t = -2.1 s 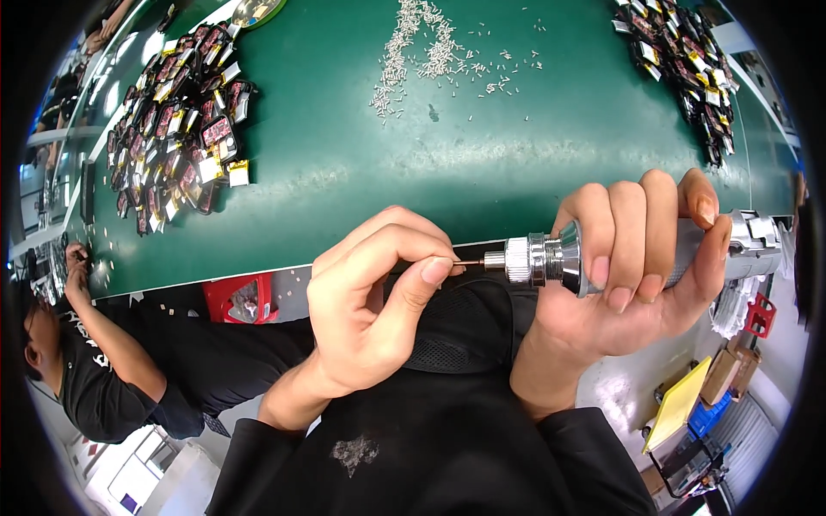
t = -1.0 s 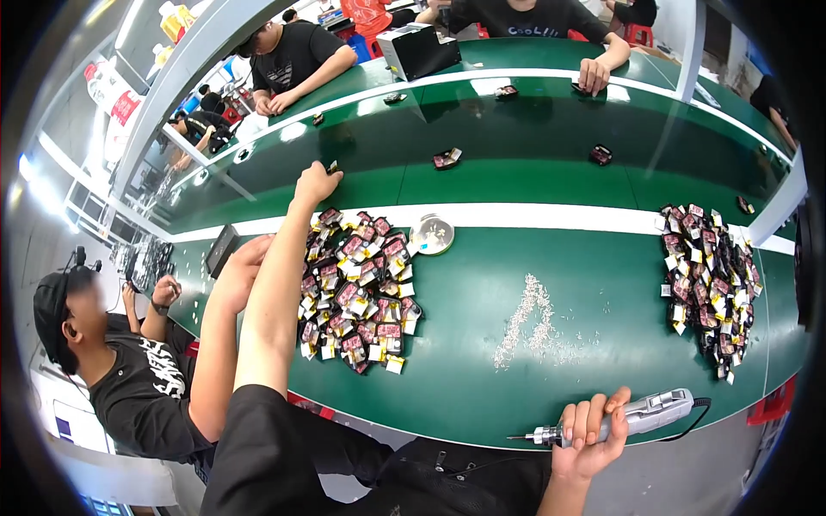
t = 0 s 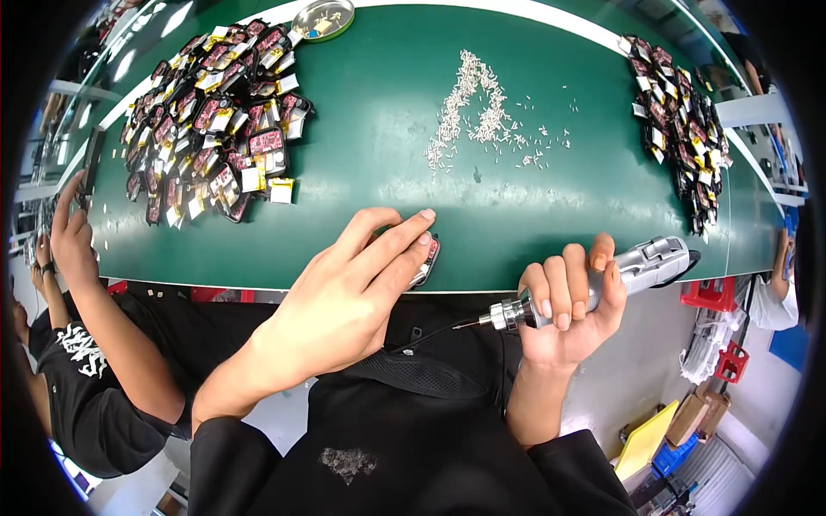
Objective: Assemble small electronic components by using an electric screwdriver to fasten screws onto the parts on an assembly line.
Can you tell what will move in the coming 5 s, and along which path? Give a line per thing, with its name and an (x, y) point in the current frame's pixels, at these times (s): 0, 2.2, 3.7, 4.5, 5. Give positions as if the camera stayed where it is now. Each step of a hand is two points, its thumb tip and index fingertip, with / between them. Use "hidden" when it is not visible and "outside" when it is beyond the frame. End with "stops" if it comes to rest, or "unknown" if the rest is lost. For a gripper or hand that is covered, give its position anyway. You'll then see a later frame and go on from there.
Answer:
silver electric screwdriver: (594, 286) (582, 225) (632, 258) (627, 270) (634, 313)
black casing with red circuit board: (421, 258) (445, 274) hidden hidden hidden
tiny silver screw: hidden hidden hidden (430, 213) (473, 311)
left hand: (389, 282)/(426, 243) (409, 299)/(433, 258) (414, 117)/(430, 106) (405, 219)/(420, 210) (463, 310)/(479, 307)
right hand: (616, 263)/(602, 265) (581, 230)/(554, 205) (631, 240)/(621, 240) (643, 245)/(633, 245) (702, 289)/(684, 283)

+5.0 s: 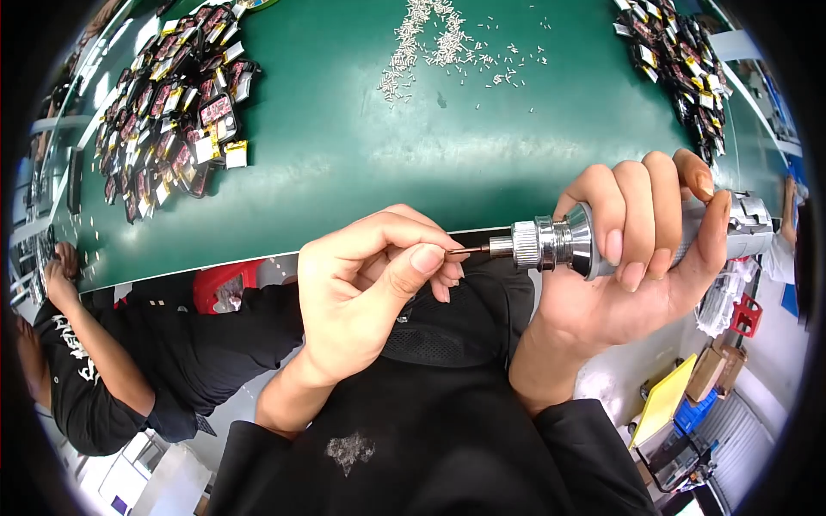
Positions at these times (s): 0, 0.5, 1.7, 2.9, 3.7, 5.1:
silver electric screwdriver: (652, 237) (647, 238) (609, 183) (580, 245) (594, 243) (637, 145)
black casing with red circuit board: hidden hidden (142, 28) (418, 182) (447, 207) (451, 217)
tiny silver screw: (449, 252) (474, 254) (453, 232) (408, 320) (426, 283) hidden
left hand: (436, 251)/(457, 247) (460, 244)/(458, 247) (151, 35)/(144, 30) (381, 194)/(411, 163) (401, 235)/(427, 191) (405, 252)/(428, 203)
right hand: (732, 203)/(709, 192) (710, 208)/(688, 195) (623, 158)/(605, 165) (567, 227)/(554, 228) (583, 241)/(573, 222) (683, 162)/(644, 109)

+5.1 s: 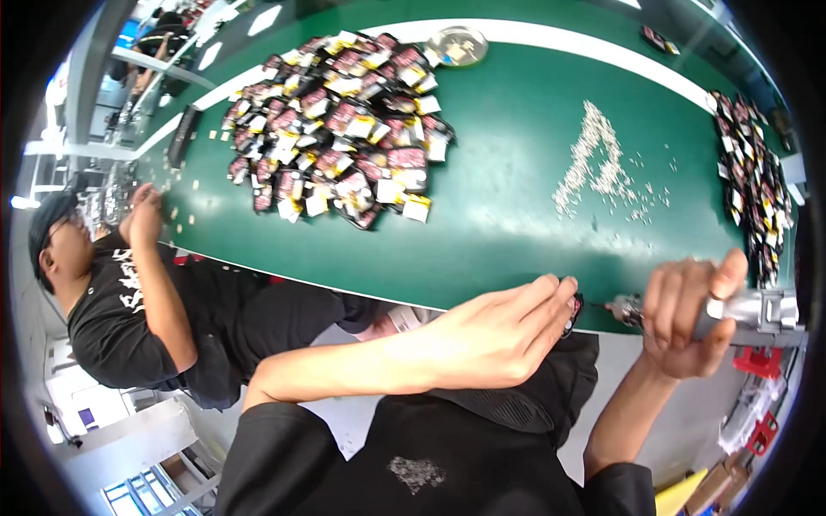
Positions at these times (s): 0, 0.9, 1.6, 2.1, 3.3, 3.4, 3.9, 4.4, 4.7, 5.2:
silver electric screwdriver: (710, 311) (702, 307) (702, 313) (705, 352) (706, 335) (705, 329) (691, 307) (693, 318) (693, 311) (689, 328)
black casing with red circuit board: outside outside outside outside outside outside outside outside (468, 145) (495, 271)
tiny silver screw: hidden hidden (542, 182) (579, 342) (599, 327) (601, 321) (587, 310) (585, 322) (587, 316) (583, 334)
left hand: (531, 331)/(563, 301) (534, 192)/(550, 183) (529, 181)/(532, 174) (570, 334)/(573, 327) (574, 301)/(570, 266) (517, 234)/(514, 232) (297, 27)/(274, 21) (304, 18)/(299, 2) (466, 159)/(518, 112) (497, 300)/(519, 285)
right hand: (729, 327)/(721, 288) (712, 293)/(701, 295) (714, 295)/(701, 298) (747, 335)/(737, 334) (739, 318)/(730, 314) (730, 308)/(720, 310) (706, 285)/(695, 288) (706, 297)/(694, 300) (712, 294)/(702, 296) (717, 306)/(710, 307)

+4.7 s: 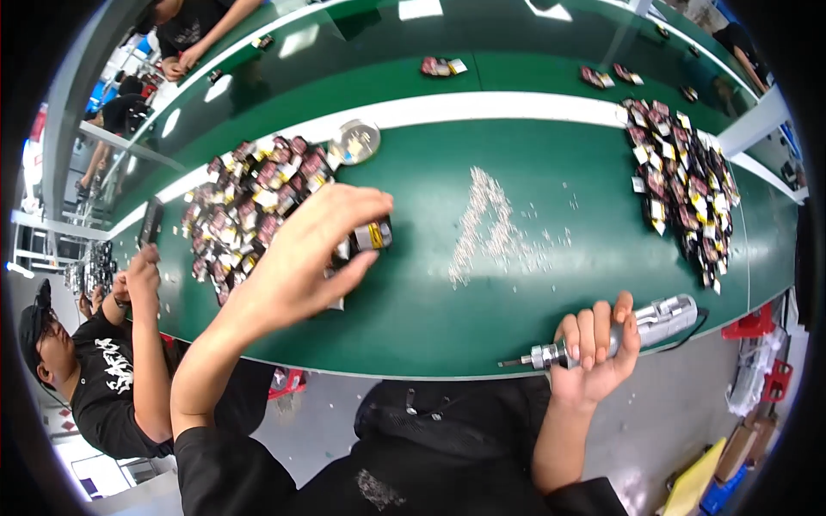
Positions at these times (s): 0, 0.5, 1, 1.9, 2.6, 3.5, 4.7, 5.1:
silver electric screwdriver: (616, 335) (614, 352) (610, 353) (546, 391) (579, 354) (551, 361) (619, 343) (619, 381)
black casing with red circuit board: (366, 237) (427, 331) (440, 326) (483, 353) (511, 363) (525, 339) hidden hidden
left hand: (362, 254)/(391, 208) (415, 364)/(427, 351) (423, 341)/(450, 328) (462, 366)/(475, 357) (453, 382)/(473, 359) (460, 392)/(471, 359) (411, 271)/(413, 265) (464, 387)/(467, 398)
right hand: (636, 313)/(624, 319) (642, 323)/(631, 329) (643, 323)/(630, 327) (519, 384)/(515, 378) (646, 335)/(592, 338) (539, 361)/(536, 344) (628, 321)/(615, 322) (669, 350)/(651, 352)

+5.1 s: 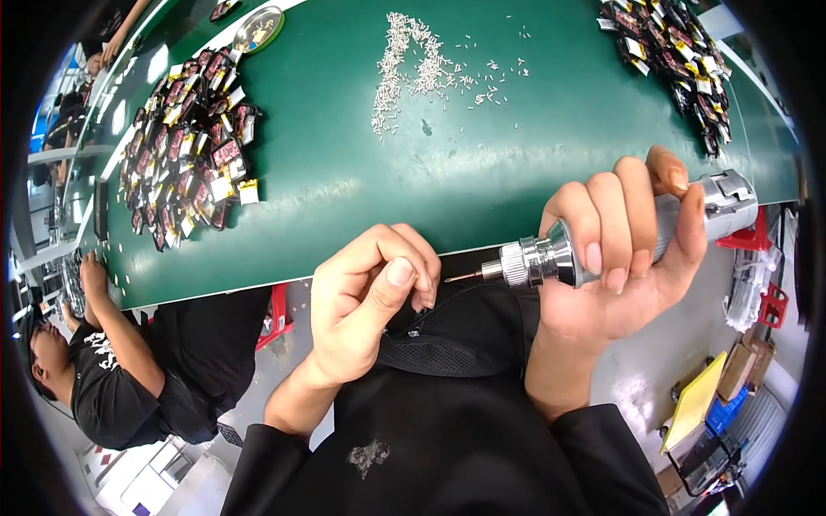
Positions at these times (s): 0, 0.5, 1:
silver electric screwdriver: (639, 236) (621, 260) (642, 213)
tiny silver screw: hidden (440, 294) (448, 249)
left hand: (407, 264)/(421, 284) (429, 279)/(438, 307) (353, 199)/(370, 185)
right hand: (702, 190)/(681, 183) (701, 214)/(672, 212) (695, 174)/(670, 167)

